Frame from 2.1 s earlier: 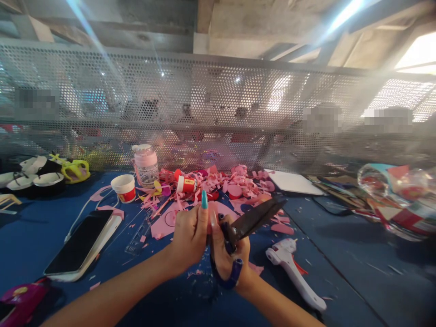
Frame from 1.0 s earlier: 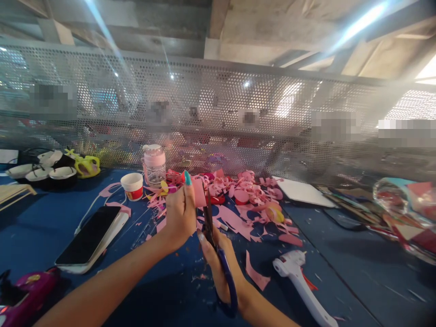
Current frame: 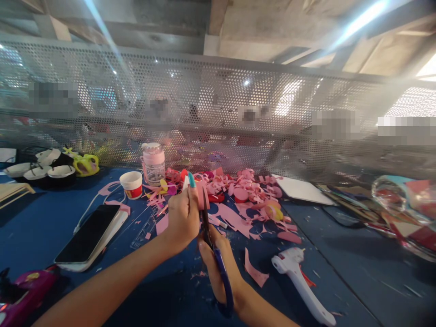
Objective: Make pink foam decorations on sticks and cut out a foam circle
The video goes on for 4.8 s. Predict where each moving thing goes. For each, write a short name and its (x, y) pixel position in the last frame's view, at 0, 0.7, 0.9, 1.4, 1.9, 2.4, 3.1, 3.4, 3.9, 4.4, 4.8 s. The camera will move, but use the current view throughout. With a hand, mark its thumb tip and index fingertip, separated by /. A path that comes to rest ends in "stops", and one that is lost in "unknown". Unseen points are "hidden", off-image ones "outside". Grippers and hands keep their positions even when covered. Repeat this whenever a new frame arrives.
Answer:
small pink foam rectangle: (202, 194) (201, 194) (202, 194) (203, 196) (204, 198) (205, 199) (204, 198) (204, 199) (204, 198) (207, 200) (208, 201)
left hand: (192, 188)/(193, 209) (192, 187)/(193, 207) (192, 188)/(194, 207) (194, 188)/(196, 208) (194, 190)/(197, 209) (194, 191)/(198, 211) (194, 191)/(197, 211) (195, 191)/(197, 212) (197, 191)/(197, 212) (200, 194)/(201, 215) (201, 195)/(200, 216)

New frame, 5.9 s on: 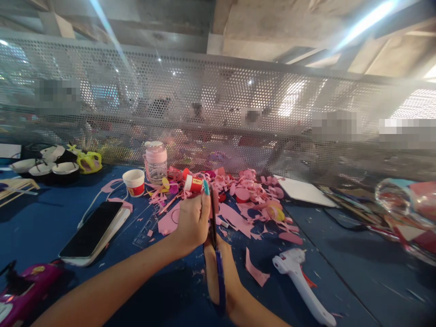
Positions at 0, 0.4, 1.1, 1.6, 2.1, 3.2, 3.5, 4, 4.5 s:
blue-handled scissors: (216, 243) (221, 231) (243, 216) (240, 220) hidden (250, 231) stops
small pink foam rectangle: (211, 201) (204, 195) (222, 234) (225, 235) (197, 241) stops
long thin pink foam strip: hidden hidden hidden hidden hidden (214, 220) (215, 220) (217, 217) (214, 210)
left hand: (207, 194)/(206, 215) (201, 184)/(201, 204) (205, 204)/(212, 202) (226, 237)/(225, 223) (200, 192)/(205, 190) (203, 187)/(201, 189) (210, 201)/(199, 203) (217, 223)/(205, 219) (207, 212)/(204, 201)
right hand: (207, 237)/(197, 235) (211, 222)/(205, 231) (241, 215)/(243, 215) (240, 206)/(242, 205) (219, 212)/(220, 214) (210, 231)/(217, 238) (219, 220)/(230, 227) (213, 216)/(220, 226) (222, 207)/(237, 220)

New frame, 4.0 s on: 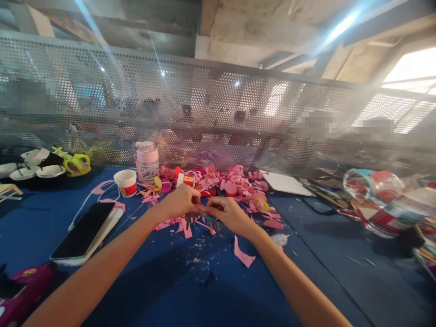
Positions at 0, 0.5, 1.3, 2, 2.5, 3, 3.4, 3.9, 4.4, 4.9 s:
long thin pink foam strip: (206, 208) (204, 202) (203, 190) (203, 193) (198, 197) (199, 205) (208, 209) (208, 209) (209, 209) (206, 202)
left hand: (207, 213)/(196, 210) (197, 204)/(195, 194) (178, 179)/(173, 178) (173, 193)/(170, 191) (167, 196)/(165, 195) (179, 202)/(188, 195) (209, 215)/(207, 213) (206, 212)/(203, 213) (206, 214)/(202, 214) (197, 193)/(206, 193)
right hand: (203, 207)/(209, 215) (211, 199)/(224, 209) (221, 189)/(234, 201) (230, 186)/(230, 196) (223, 193)/(233, 200) (206, 207)/(221, 212) (208, 207)/(222, 213) (207, 209)/(215, 215) (207, 209)/(227, 216) (219, 196)/(211, 205)

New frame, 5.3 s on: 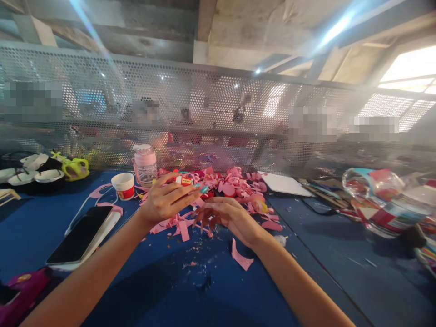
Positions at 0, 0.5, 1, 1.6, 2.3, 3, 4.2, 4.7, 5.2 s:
long thin pink foam strip: (200, 203) (198, 212) (197, 214) (202, 218) (226, 261) (211, 254) (209, 247) stops
white hot glue gun: (279, 243) (279, 243) (279, 243) (279, 243) (282, 261) (240, 221) (227, 234) (227, 234) (224, 231)
left hand: (188, 196)/(203, 198) (187, 191)/(196, 193) (189, 201)/(191, 207) (197, 222)/(195, 228) (228, 257)/(228, 263) (206, 249)/(207, 254) (201, 234)/(203, 239) stops
right hand: (209, 204)/(201, 212) (210, 208)/(206, 211) (207, 230)/(209, 231) (216, 220)/(223, 220) (285, 281)/(286, 269) (233, 230)/(230, 219) unknown

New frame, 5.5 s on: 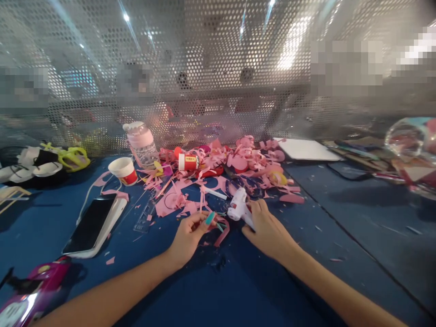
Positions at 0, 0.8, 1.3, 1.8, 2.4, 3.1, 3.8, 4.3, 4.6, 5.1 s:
white hot glue gun: (240, 208) (251, 226) (252, 225) (253, 226) (252, 226) (254, 228) (254, 230) (254, 231) (254, 226) (255, 227)
left hand: (214, 220)/(218, 225) (220, 232)/(226, 238) (221, 233)/(226, 241) (221, 234)/(227, 244) (220, 233)/(225, 243) (220, 234)/(224, 246) (220, 235)/(222, 249) stops
right hand: (250, 222)/(247, 213) (249, 232)/(251, 239) (250, 231)/(251, 240) (252, 231)/(251, 241) (251, 234)/(251, 241) (253, 235)/(252, 242) (252, 238)/(251, 243) (253, 239)/(251, 242) (255, 236)/(251, 239) (254, 236)/(253, 239)

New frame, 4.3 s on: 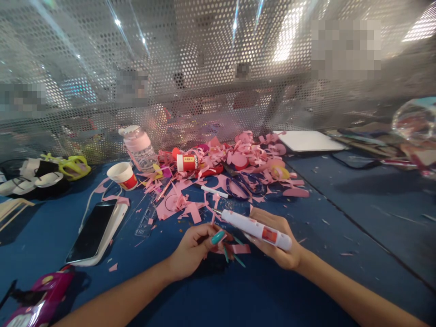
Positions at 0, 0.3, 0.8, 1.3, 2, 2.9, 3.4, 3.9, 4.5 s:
long thin pink foam strip: (223, 238) (224, 238) (224, 238) (222, 235) (215, 229) (219, 205) (214, 209) (213, 216) (216, 222)
white hot glue gun: (255, 229) (255, 224) (256, 225) (254, 226) (239, 214) (236, 218) stops
left hand: (221, 237)/(222, 249) (221, 237)/(223, 249) (221, 237)/(223, 250) (221, 237)/(225, 249) (216, 224)/(219, 233) (216, 222)/(217, 231) (199, 206)/(197, 214) (209, 215)/(202, 219) (207, 212)/(197, 218)
right hand: (255, 238)/(254, 241) (256, 234)/(253, 238) (256, 234)/(255, 238) (253, 236)/(255, 237) (253, 223)/(238, 203) (223, 198)/(220, 194) (221, 211)/(220, 213) (216, 220)/(216, 233) (213, 224)/(217, 239)

